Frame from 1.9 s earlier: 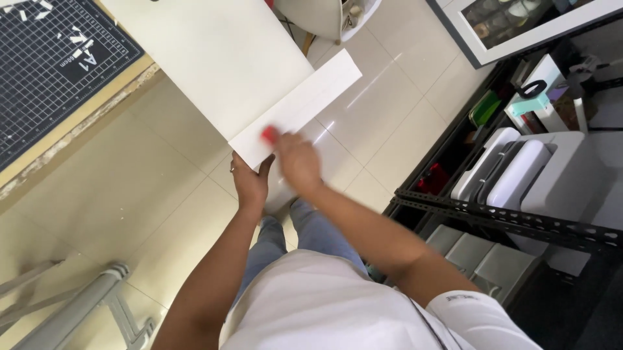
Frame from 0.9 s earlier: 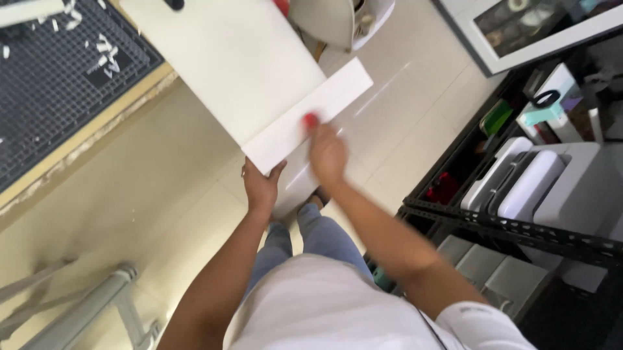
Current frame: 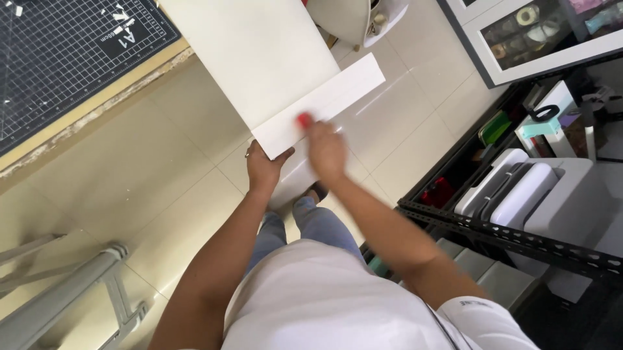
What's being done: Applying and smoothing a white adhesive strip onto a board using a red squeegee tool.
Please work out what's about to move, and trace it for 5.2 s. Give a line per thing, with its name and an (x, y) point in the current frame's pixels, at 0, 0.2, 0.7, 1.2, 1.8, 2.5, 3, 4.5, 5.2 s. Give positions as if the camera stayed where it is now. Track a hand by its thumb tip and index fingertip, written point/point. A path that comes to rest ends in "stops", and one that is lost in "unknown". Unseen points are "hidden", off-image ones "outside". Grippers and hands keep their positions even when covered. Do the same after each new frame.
small red squeegee: (305, 121) (315, 116) (290, 128) (350, 97) (286, 133) (275, 142) (285, 137) (280, 144) (272, 144)
right hand: (315, 128)/(319, 118) (316, 135)/(324, 123) (305, 140)/(307, 125) (344, 110)/(354, 99) (303, 141)/(306, 127) (291, 145)/(296, 132) (287, 148)/(291, 132) (291, 147)/(286, 141) (280, 147)/(276, 141)

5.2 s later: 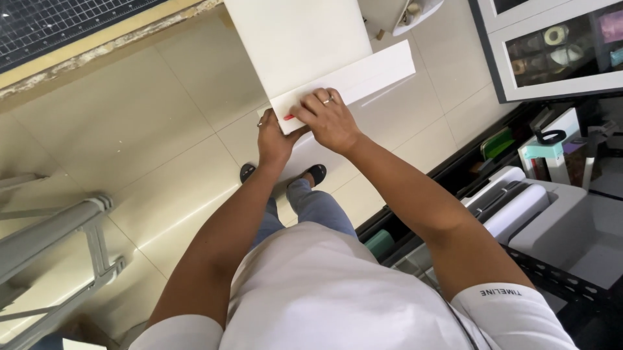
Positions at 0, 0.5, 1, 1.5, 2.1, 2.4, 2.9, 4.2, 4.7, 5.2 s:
long white paper-covered box: (343, 86) (343, 86) (340, 85) (342, 85) (344, 84) (334, 91) (315, 94) (304, 99) stops
small red squeegee: (290, 116) (291, 125) (284, 127) (285, 100) (317, 100) (288, 119) (293, 109) (372, 75) (381, 82) (382, 76)
left hand: (311, 128)/(287, 111) (309, 129)/(287, 111) (305, 128)/(287, 115) (309, 129)/(289, 112) (304, 127)/(290, 116) (297, 130)/(282, 114) (279, 141)/(260, 123) (273, 143)/(258, 131) (273, 144)/(250, 123) (273, 144)/(249, 123)
right hand: (298, 120)/(294, 113) (299, 121)/(294, 119) (292, 123)/(287, 122) (297, 104)/(290, 97) (333, 114)/(335, 97) (308, 124)/(309, 108) (316, 117)/(311, 98) (378, 101)/(375, 73) (380, 88)/(391, 74) (379, 89)/(389, 74)

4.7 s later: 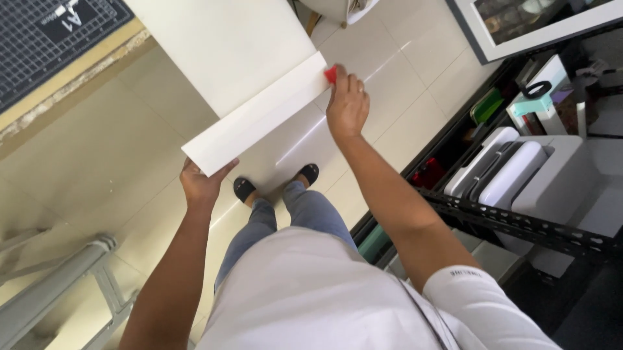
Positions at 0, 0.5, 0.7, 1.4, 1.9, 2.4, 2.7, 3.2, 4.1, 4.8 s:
small red squeegee: (331, 75) (330, 69) (326, 77) (315, 79) (336, 60) (332, 77) (331, 74) (327, 73) (337, 68) (313, 78)
right hand: (332, 82)/(338, 65) (330, 83)/(337, 66) (338, 86)/(336, 66) (335, 90)/(330, 67) (346, 76)/(340, 54) (350, 67)/(333, 71) (342, 69)/(333, 70) (335, 71)/(330, 69) (341, 69)/(336, 64) (322, 74)/(315, 73)

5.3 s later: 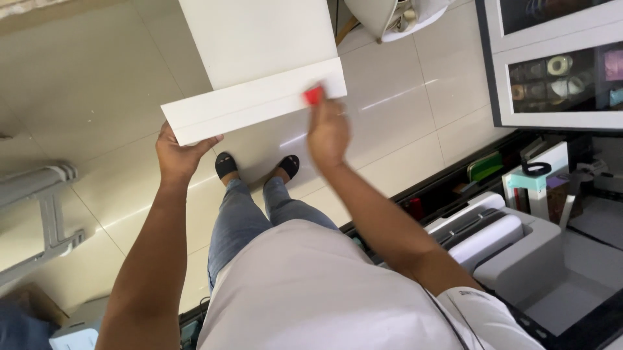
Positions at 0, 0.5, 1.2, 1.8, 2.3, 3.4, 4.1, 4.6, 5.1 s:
long white paper-covered box: (255, 101) (254, 96) (252, 100) (250, 98) (251, 95) (254, 100) (253, 102) (261, 99) (299, 90)
small red squeegee: (313, 95) (286, 99) (216, 123) (336, 86) (358, 66) (326, 74) (290, 86) (243, 84) (262, 108)
left hand: (219, 141)/(191, 120) (215, 138)/(186, 116) (211, 136)/(183, 117) (208, 138)/(186, 118) (211, 135)/(190, 115) (229, 135)/(189, 118) (230, 135)/(186, 121) (237, 132)/(192, 117) (263, 120)/(229, 104)
right hand: (312, 109)/(318, 87) (300, 112)/(303, 92) (246, 130)/(240, 111) (327, 96)/(339, 82) (360, 77)/(364, 57) (333, 80)/(327, 72) (296, 92)/(288, 81) (256, 93)/(245, 72) (270, 113)/(272, 91)

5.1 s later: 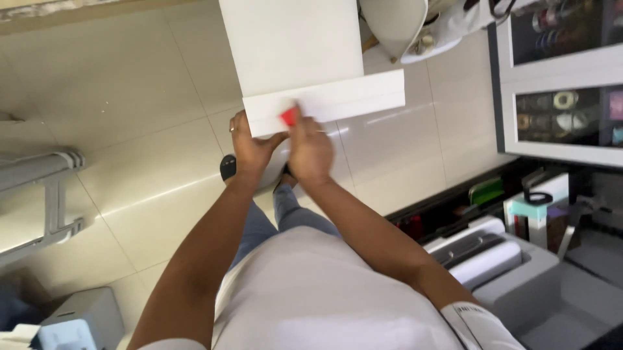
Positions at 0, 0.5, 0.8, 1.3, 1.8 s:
long white paper-covered box: (325, 102) (325, 97) (324, 98) (302, 97) (300, 99)
small red squeegee: (289, 117) (263, 112) (260, 112) (361, 97) (400, 96)
left hand: (287, 128)/(256, 110) (277, 129)/(255, 111) (264, 122)/(255, 113) (254, 135)/(242, 120) (252, 136)/(241, 124)
right hand: (296, 122)/(301, 101) (281, 124)/(281, 101) (272, 124)/(281, 105) (365, 122)/(371, 93) (397, 112)/(410, 93)

